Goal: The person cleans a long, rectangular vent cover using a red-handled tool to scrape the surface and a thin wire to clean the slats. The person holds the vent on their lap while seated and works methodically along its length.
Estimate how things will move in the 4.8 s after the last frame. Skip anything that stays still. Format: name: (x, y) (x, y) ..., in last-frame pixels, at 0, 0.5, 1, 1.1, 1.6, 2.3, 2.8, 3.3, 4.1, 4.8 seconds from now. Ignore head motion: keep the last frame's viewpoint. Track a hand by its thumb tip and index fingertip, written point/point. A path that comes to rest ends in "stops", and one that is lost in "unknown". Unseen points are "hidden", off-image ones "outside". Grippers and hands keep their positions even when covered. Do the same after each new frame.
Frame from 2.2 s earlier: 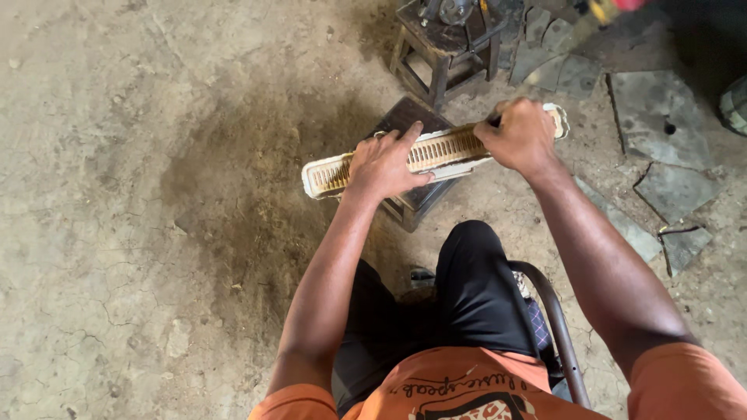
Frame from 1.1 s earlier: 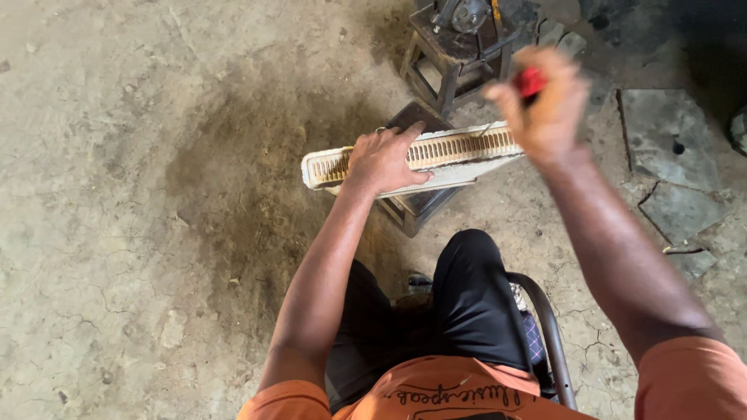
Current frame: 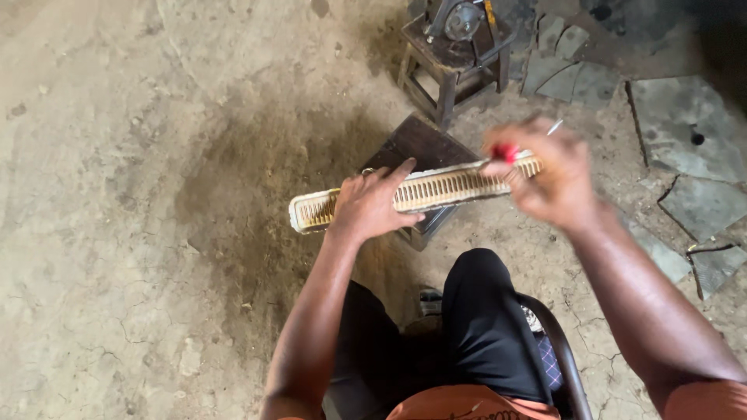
thin metal rod with red handle: (501, 157) (500, 173) (472, 190) (477, 188) (511, 179) (513, 147) (478, 169) (509, 133) (502, 140) (472, 163)
right hand: (486, 165)/(488, 145) (487, 186)/(502, 158) (460, 204)/(460, 179) (460, 198)/(459, 174) (489, 185)/(500, 166) (497, 162)/(504, 137) (470, 182)/(464, 156) (489, 144)/(497, 113) (484, 152)/(495, 129) (462, 165)/(464, 145)

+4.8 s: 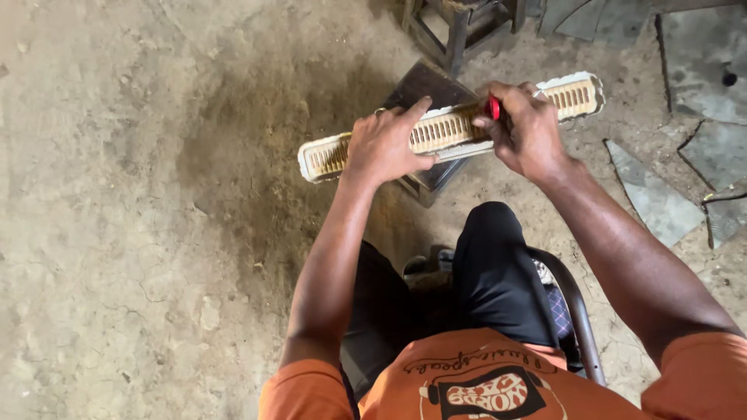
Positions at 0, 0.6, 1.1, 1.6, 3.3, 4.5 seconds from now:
white slotted radiator core (vent cover): (449, 129) (448, 139) stops
thin metal rod with red handle: (493, 108) (505, 95) (490, 115) (564, 69) hidden (577, 69)
left hand: (430, 159)/(425, 95) (423, 161)/(422, 111) (426, 164)/(427, 113) stops
right hand: (482, 111)/(485, 88) (486, 112)/(500, 74) (480, 112)/(478, 87) (547, 73)/(557, 47) unknown

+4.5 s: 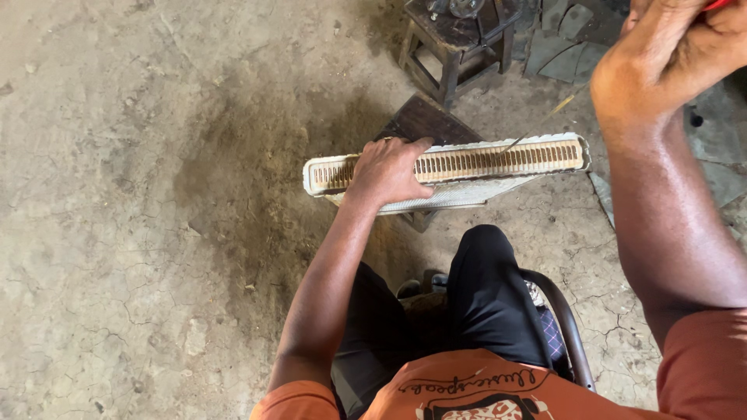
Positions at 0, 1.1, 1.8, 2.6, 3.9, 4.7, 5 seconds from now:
thin metal rod with red handle: (565, 104) (511, 147) (568, 118) (538, 139) (507, 129) (508, 132) (509, 123)
right hand: outside/(677, 6) (498, 137)/(496, 130) (592, 42)/(560, 56) (536, 67)/(529, 85) (488, 111)/(493, 118) (479, 110)/(481, 120) (481, 110)/(486, 119)

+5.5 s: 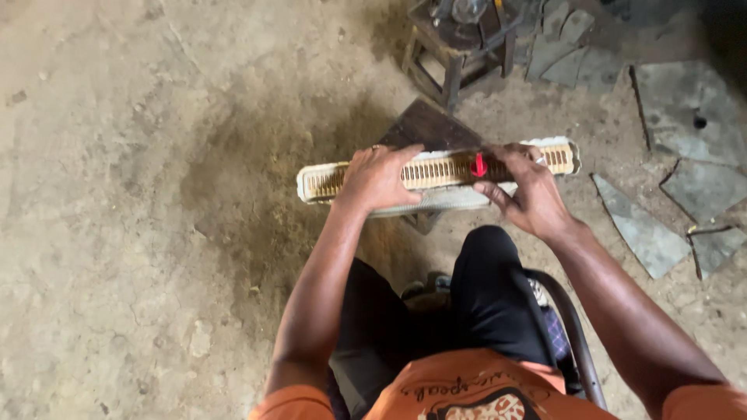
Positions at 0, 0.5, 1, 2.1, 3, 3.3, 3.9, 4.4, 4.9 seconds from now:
thin metal rod with red handle: (479, 166) (558, 101) (556, 111) (557, 112) (518, 144) (491, 174) (513, 125) (525, 143) (499, 163)
left hand: (416, 195)/(420, 145) (416, 195)/(421, 146) (416, 196)/(421, 150) (418, 197)/(423, 152) (418, 196)/(422, 150) (419, 200)/(424, 149) (417, 195)/(422, 149) (423, 193)/(422, 138) (453, 200)/(441, 139)
right hand: (474, 189)/(483, 146) (620, 64)/outside (658, 16)/(638, 9) (653, 15)/(642, 3) (510, 137)/(509, 132) (474, 176)/(483, 159) (507, 120)/(515, 95) (538, 113)/(537, 111) (483, 138)/(473, 132)

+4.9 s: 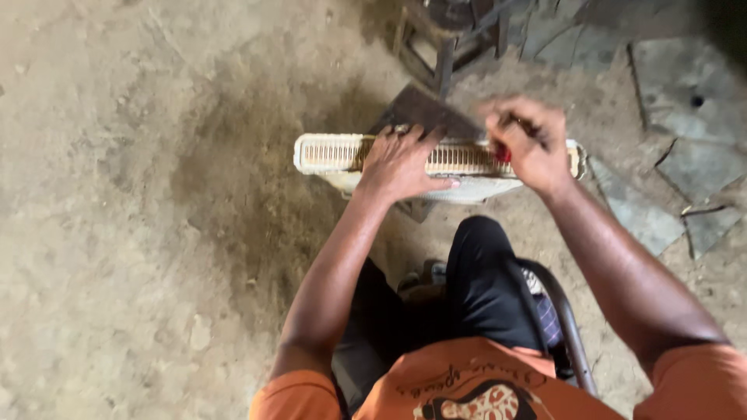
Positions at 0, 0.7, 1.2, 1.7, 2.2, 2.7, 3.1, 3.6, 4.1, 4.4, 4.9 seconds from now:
thin metal rod with red handle: (503, 149) (528, 136) (524, 138) (521, 141) (495, 124) (517, 138) (483, 131) (506, 111) (480, 150) (486, 139) (575, 72)
right hand: (487, 123)/(476, 116) (590, 43)/(553, 66) (483, 101)/(484, 122) (520, 62)/(513, 89) (469, 109)/(473, 126) (496, 63)/(499, 90) (462, 115)/(465, 130) (474, 86)/(482, 111) (457, 157)/(462, 130) (482, 145)/(474, 124) outside

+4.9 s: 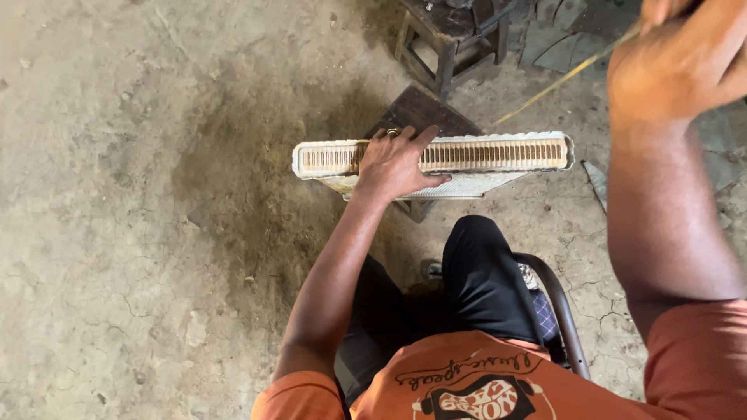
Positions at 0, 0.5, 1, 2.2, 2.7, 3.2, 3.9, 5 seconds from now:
thin metal rod with red handle: (579, 69) (558, 87) (551, 88) (483, 139) (517, 111) (470, 148) (488, 119) (472, 147)
left hand: (446, 185)/(433, 126) (447, 187)/(434, 126) (448, 186)/(437, 127) (446, 182)/(434, 125) (445, 184)/(435, 126) (439, 188)/(423, 125) (498, 138)/(494, 99) (479, 159)/(485, 126)
right hand: outside outside outside (470, 137)/(479, 117) (522, 75)/(507, 79) (475, 188)/(481, 112) (470, 192)/(483, 141) (473, 192)/(483, 132)

